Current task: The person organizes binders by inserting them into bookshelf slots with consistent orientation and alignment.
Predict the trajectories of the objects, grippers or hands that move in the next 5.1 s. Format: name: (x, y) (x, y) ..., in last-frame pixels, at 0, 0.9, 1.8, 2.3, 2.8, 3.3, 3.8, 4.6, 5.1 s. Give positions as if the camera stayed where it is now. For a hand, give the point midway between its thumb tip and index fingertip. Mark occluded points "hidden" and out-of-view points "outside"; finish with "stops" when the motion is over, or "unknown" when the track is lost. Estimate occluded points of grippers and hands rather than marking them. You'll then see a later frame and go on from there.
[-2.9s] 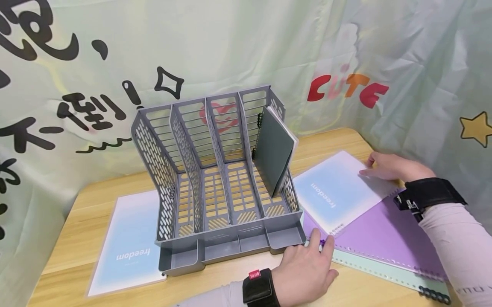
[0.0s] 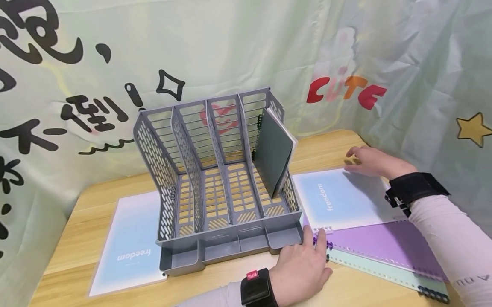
blue freedom binder with clear rings: (351, 199) (354, 201) (354, 200) (354, 195) (348, 187) (345, 180) (344, 172) (345, 162) (344, 163)
left hand: (332, 250) (331, 249) (331, 249) (336, 252) (315, 246) (280, 230) (230, 209) (170, 198) (165, 203)
right hand: (351, 164) (349, 177) (352, 178) (359, 175) (362, 169) (365, 162) (368, 151) (373, 154) (373, 157)

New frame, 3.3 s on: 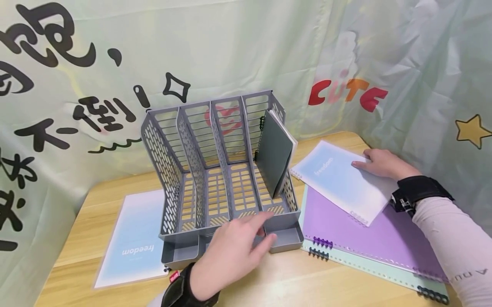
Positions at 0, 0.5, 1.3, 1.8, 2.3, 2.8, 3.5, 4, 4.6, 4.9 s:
blue freedom binder with clear rings: (346, 181) (345, 173) (346, 163) (345, 164) (344, 167) (342, 162) (341, 171) (341, 170) (349, 153) (359, 147)
left hand: (280, 227) (232, 206) (175, 195) (170, 200) (172, 209) (172, 210) (175, 210) stops
right hand: (366, 163) (369, 153) (373, 155) (374, 158) (374, 160) (369, 157) (360, 162) (361, 162) (372, 154) (390, 163)

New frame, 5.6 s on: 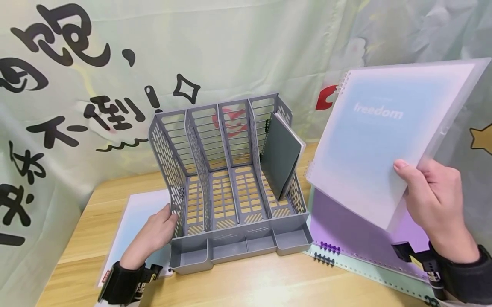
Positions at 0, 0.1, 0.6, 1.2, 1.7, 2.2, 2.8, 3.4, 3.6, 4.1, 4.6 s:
blue freedom binder with clear rings: (387, 141) (387, 141) (381, 145) (361, 162) (327, 170) (293, 166) (270, 154) (259, 148) (257, 148) (254, 145) (248, 143)
right hand: (416, 177) (415, 179) (408, 191) (397, 215) (374, 222) (331, 207) (297, 188) (279, 178) (275, 176) (272, 175) (264, 177)

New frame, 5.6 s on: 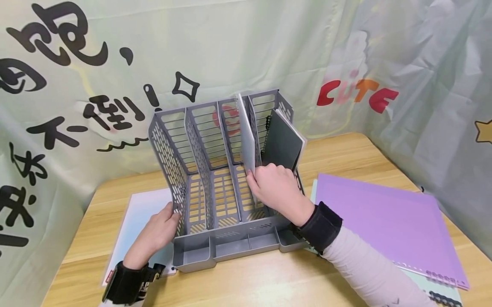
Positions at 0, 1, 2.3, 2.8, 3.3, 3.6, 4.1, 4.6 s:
blue freedom binder with clear rings: (248, 147) (256, 152) stops
left hand: (181, 205) (181, 205) (181, 206) (176, 208) (153, 225) (140, 240) (120, 256) (114, 264)
right hand: (261, 181) (271, 184) (271, 189) (274, 196) (254, 220) (234, 246) (202, 293) outside

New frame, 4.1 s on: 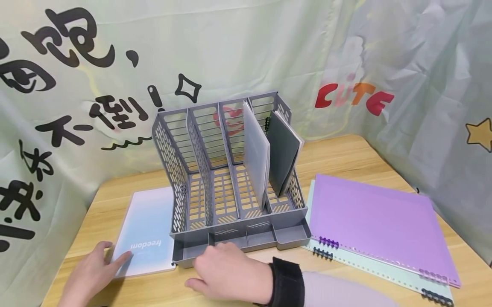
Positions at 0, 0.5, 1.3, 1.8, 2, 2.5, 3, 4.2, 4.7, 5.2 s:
blue freedom binder with black rings: (145, 232) (145, 232) (145, 232) (145, 232) (145, 232) (145, 232) (145, 233) (139, 235) (137, 236) (132, 237)
left hand: (122, 251) (116, 259) (114, 264) stops
right hand: (201, 285) (187, 301) (176, 305) (169, 294) (171, 290) (168, 292) (169, 293) outside outside outside

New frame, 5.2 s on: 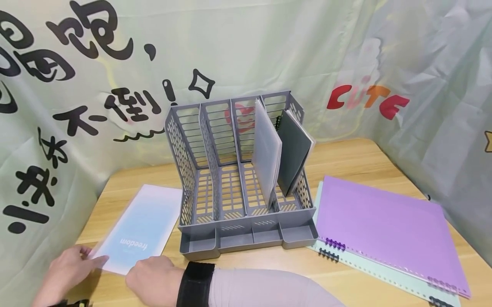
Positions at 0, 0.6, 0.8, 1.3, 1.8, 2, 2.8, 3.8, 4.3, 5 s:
blue freedom binder with black rings: (141, 228) (139, 229) (139, 229) (137, 230) (137, 230) (136, 231) (134, 232) (126, 234) (117, 246) (111, 255)
right hand: (142, 296) (140, 288) (139, 287) (139, 287) (136, 289) (135, 290) (136, 290) (113, 291) (117, 267) (119, 240)

